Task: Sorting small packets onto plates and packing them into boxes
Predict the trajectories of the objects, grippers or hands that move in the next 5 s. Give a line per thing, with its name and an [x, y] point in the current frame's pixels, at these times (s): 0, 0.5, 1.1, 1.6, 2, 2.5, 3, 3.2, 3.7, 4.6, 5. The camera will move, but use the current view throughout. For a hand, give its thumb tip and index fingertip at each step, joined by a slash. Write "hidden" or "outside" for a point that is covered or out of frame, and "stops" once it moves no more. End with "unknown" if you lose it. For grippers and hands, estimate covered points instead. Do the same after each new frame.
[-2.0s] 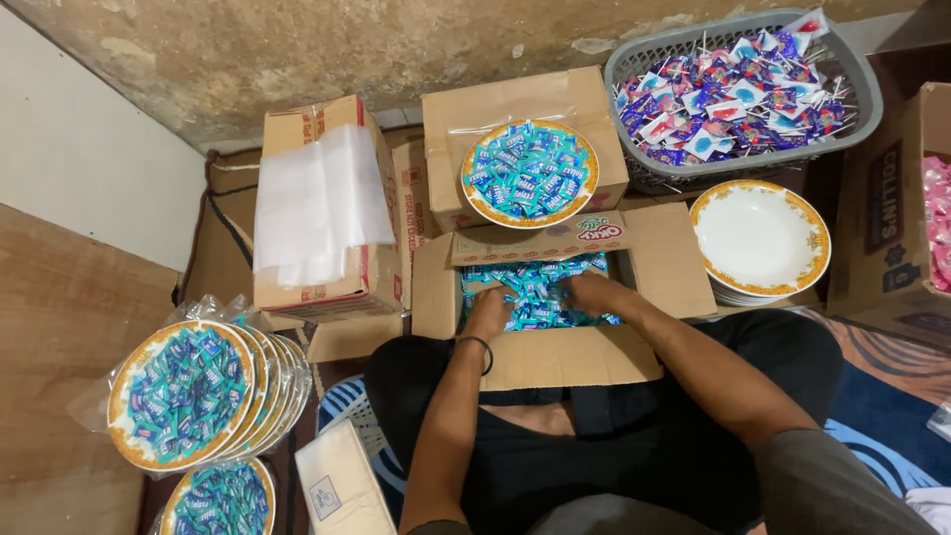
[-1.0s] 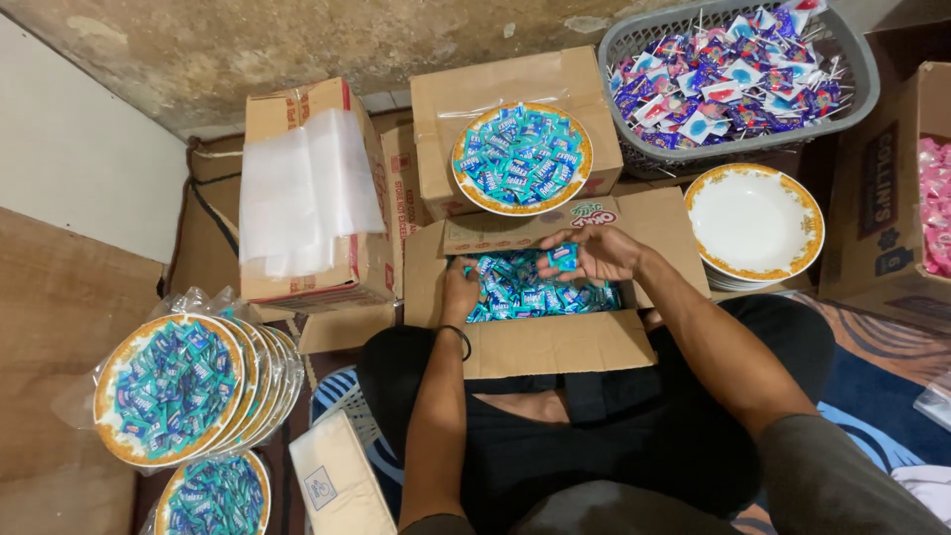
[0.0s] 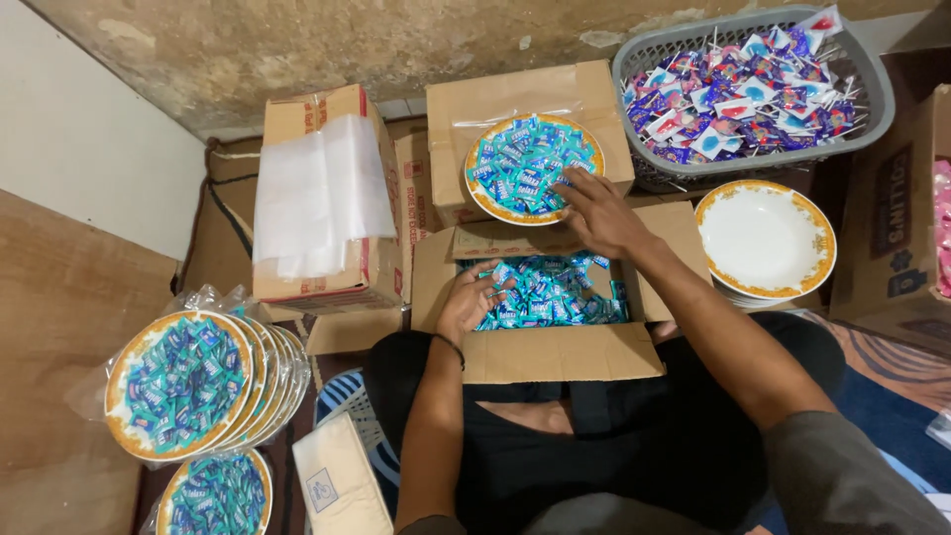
few blue wrapped candies: [499, 276] [498, 188] hidden hidden hidden hidden hidden hidden hidden hidden hidden
few blue wrapped candies: hidden hidden hidden hidden hidden [571, 285] [566, 242] [542, 184] hidden hidden hidden
few blue wrapped candies: hidden hidden hidden hidden hidden hidden hidden hidden [500, 295] [497, 284] [502, 166]
left hand: [498, 276]/[501, 261] [514, 211]/[519, 187] [540, 287]/[540, 260] [532, 310]/[530, 294] [513, 302]/[521, 299] [503, 312]/[512, 303] [511, 318]/[514, 309] [510, 316]/[516, 306] [508, 306]/[511, 292] [503, 276]/[511, 272] [505, 185]/[518, 164]
right hand: [563, 213]/[551, 188] [564, 221]/[554, 191] [558, 247]/[564, 248] [560, 311]/[555, 297] [554, 301]/[564, 293] [575, 290]/[564, 286] [570, 246]/[552, 237] [549, 194]/[536, 181] [546, 213]/[537, 188] stops

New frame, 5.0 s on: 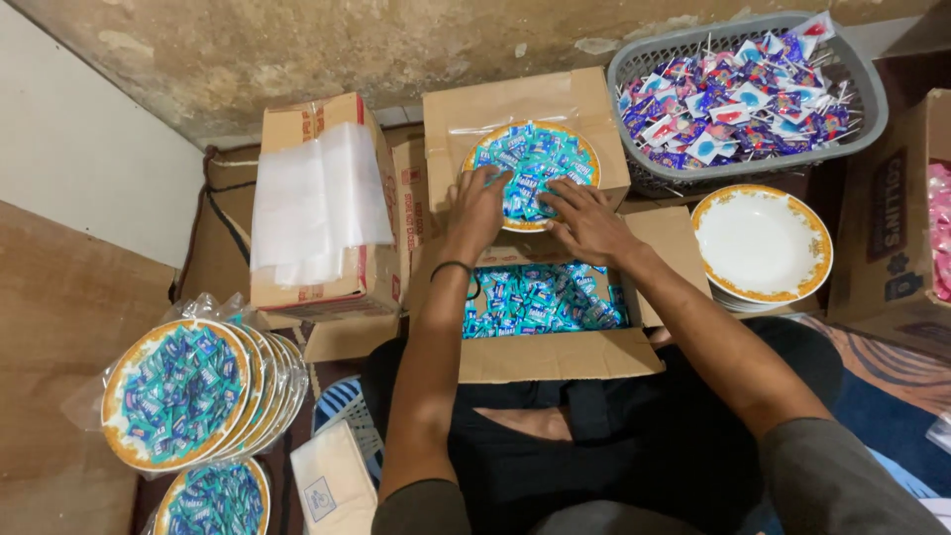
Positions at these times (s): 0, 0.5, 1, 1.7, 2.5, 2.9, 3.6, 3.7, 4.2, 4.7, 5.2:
orange-rimmed plate of blue candies: [530, 175] [530, 175] [530, 175] [530, 175] [527, 173] [528, 164] [532, 168] [530, 172] [525, 169] [510, 160] [507, 161]
clear plastic bag: [514, 131] [514, 131] [514, 131] [514, 131] [520, 147] [522, 148] [522, 145] [522, 146] [517, 152] [506, 155] [502, 166]
left hand: [500, 196]/[512, 175] [477, 211]/[479, 179] [482, 201]/[478, 175] [479, 189]/[480, 183] [455, 175]/[442, 164] [466, 185]/[445, 171] [489, 200]/[456, 172] [477, 202]/[449, 181] [505, 210]/[465, 210] [502, 227]/[475, 224] [507, 243]/[489, 236]
right hand: [545, 224]/[537, 196] [533, 227]/[532, 191] [498, 243]/[500, 210] [504, 235]/[506, 194] [581, 178]/[598, 163] [567, 199]/[572, 197] [564, 199]/[565, 202] [563, 205]/[566, 208] [549, 197]/[551, 203] [523, 202]/[521, 206] [516, 200]/[515, 202]

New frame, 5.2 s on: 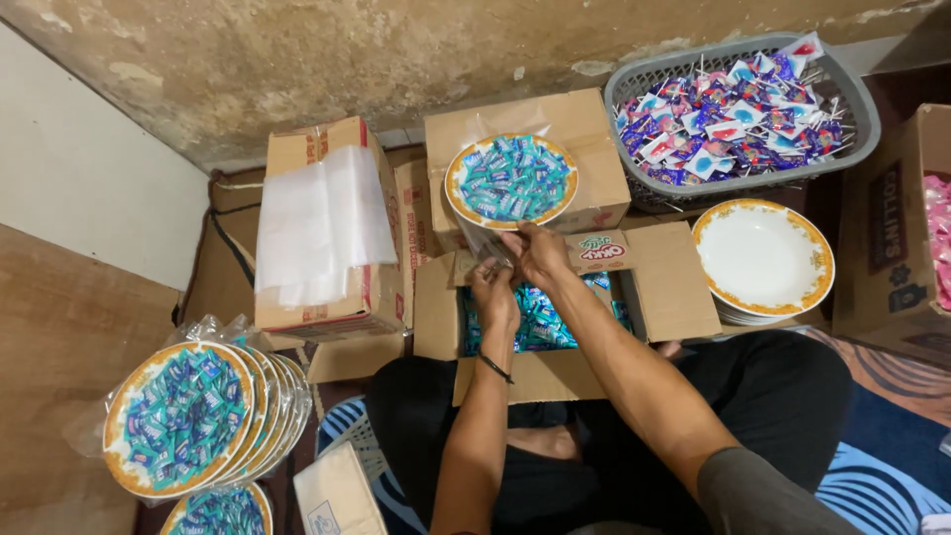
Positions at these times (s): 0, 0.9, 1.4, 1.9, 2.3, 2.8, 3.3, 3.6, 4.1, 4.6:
orange-rimmed plate of blue candies: [511, 181] [523, 162] [518, 163] [518, 163] [518, 163] [518, 163] [518, 163] [517, 168] [531, 194] [543, 189]
clear plastic bag: [505, 186] [520, 195] [526, 209] [528, 205] [528, 213] [524, 211] [523, 205] [521, 196] [530, 197] [543, 186]
left hand: [511, 262]/[493, 255] [519, 290]/[539, 302] [516, 299]/[513, 299] [502, 251]/[482, 233] [489, 242]/[460, 238] [488, 244]/[463, 227] [487, 242]/[444, 213] [485, 204]/[439, 203] [499, 223]/[460, 220] [496, 237]/[453, 212]
right hand: [520, 219]/[518, 221] [541, 207]/[545, 203] [539, 240]/[528, 230] [589, 226]/[586, 227] [595, 229]/[586, 242] [585, 211]/[586, 228] [578, 219]/[584, 220] [547, 202]/[550, 206] [565, 227]/[569, 221] [595, 236]/[592, 203]

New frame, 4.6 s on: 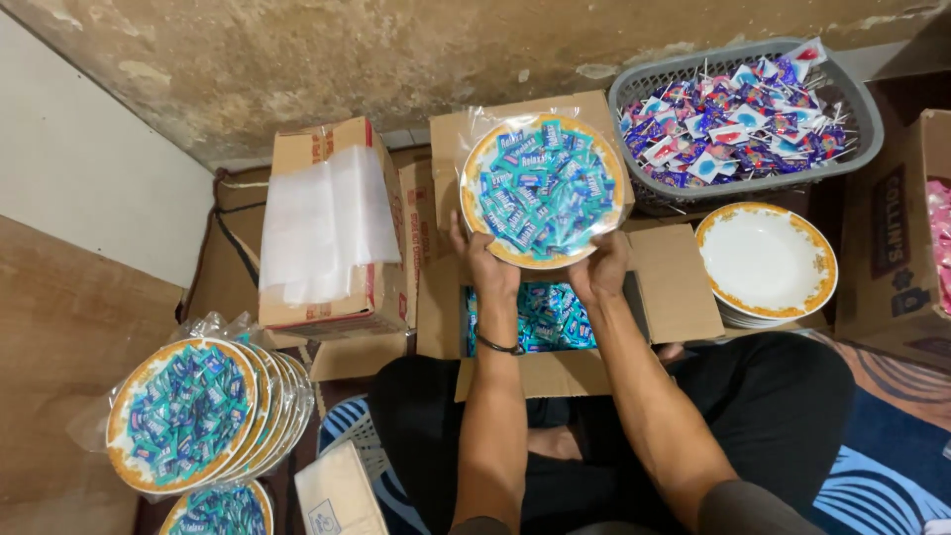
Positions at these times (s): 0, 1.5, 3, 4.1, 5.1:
orange-rimmed plate of blue candies: [542, 190] [160, 456] outside [215, 516] [215, 516]
clear plastic bag: [542, 187] [163, 446] outside [214, 517] [214, 517]
left hand: [495, 238]/[452, 213] [147, 505]/[160, 472] outside [385, 258]/[358, 232] [366, 257]/[358, 258]
right hand: [594, 238]/[591, 205] [260, 409]/[232, 391] [309, 527]/[267, 517] [386, 236]/[401, 230] [387, 214]/[394, 209]

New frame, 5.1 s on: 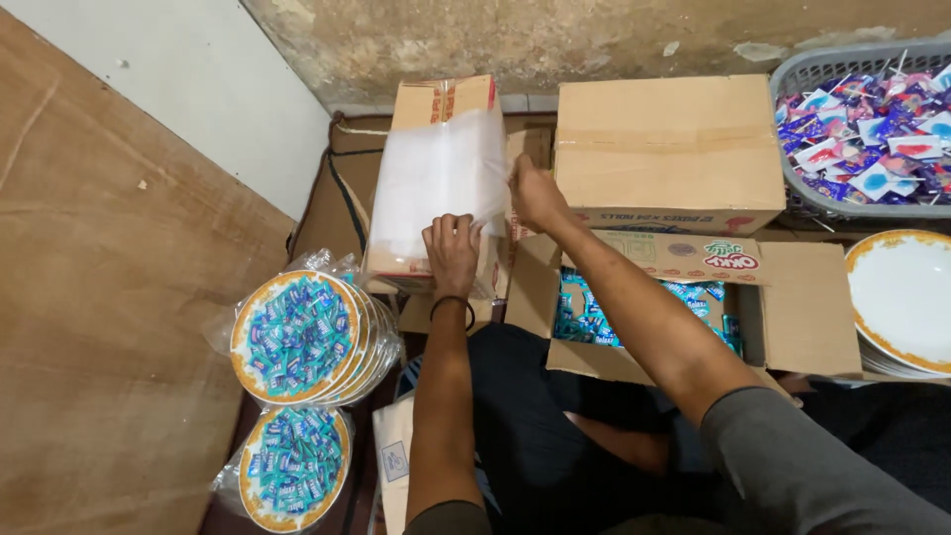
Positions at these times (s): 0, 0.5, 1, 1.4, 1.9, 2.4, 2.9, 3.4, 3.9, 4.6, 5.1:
clear plastic bag: [468, 171] [476, 168] [629, 111] [671, 157] [663, 141] [665, 148] [663, 147] [670, 146] [667, 150] [669, 147] [676, 145]
left hand: [479, 223]/[471, 223] [456, 221]/[459, 211] [538, 150]/[544, 129] [622, 180]/[653, 141] [655, 232]/[663, 187] [627, 227]/[636, 183] [626, 207]/[626, 201] [645, 201]/[641, 200] [657, 202]/[643, 202] [648, 192]/[641, 187] [653, 177]/[640, 178]
right hand: [510, 183]/[517, 180] [523, 177]/[508, 170] [706, 178]/[708, 180] [673, 243]/[674, 240] [650, 252]/[642, 259] [682, 247]/[693, 207] [690, 220]/[699, 187] [691, 204]/[688, 201] [677, 199]/[682, 194] [709, 199]/[707, 196] [735, 202]/[761, 171]

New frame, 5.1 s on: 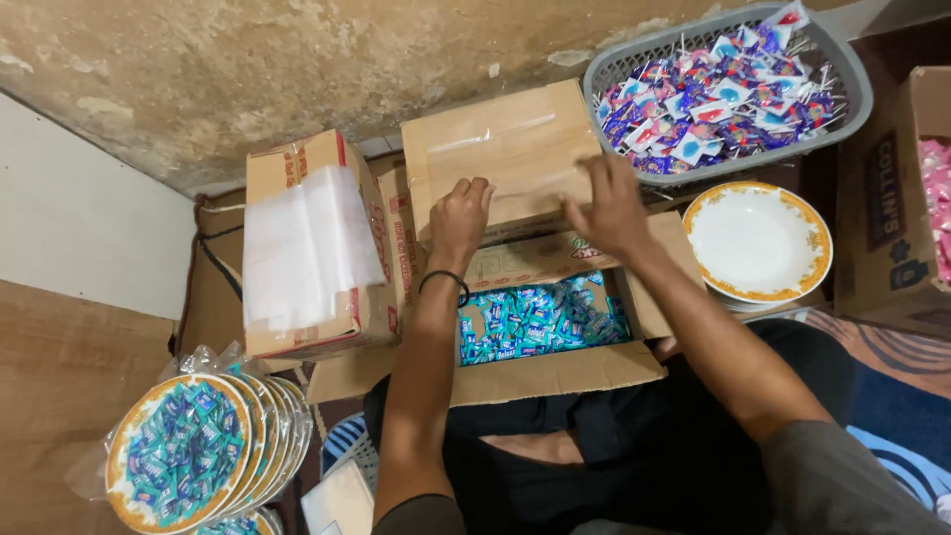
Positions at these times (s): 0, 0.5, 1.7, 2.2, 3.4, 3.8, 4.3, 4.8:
left hand: [494, 189]/[485, 191] [485, 175]/[483, 175] [512, 222]/[519, 194] [499, 220]/[473, 191] [523, 254]/[535, 236] [477, 223]/[480, 207] [706, 237]/[713, 199] [715, 230]/[708, 190]
right hand: [566, 195]/[577, 164] [525, 219]/[523, 207] [510, 201]/[517, 150] [522, 219]/[512, 174] [540, 232]/[538, 198] [579, 207]/[580, 193] [737, 187]/[751, 154] [791, 259]/[825, 231]

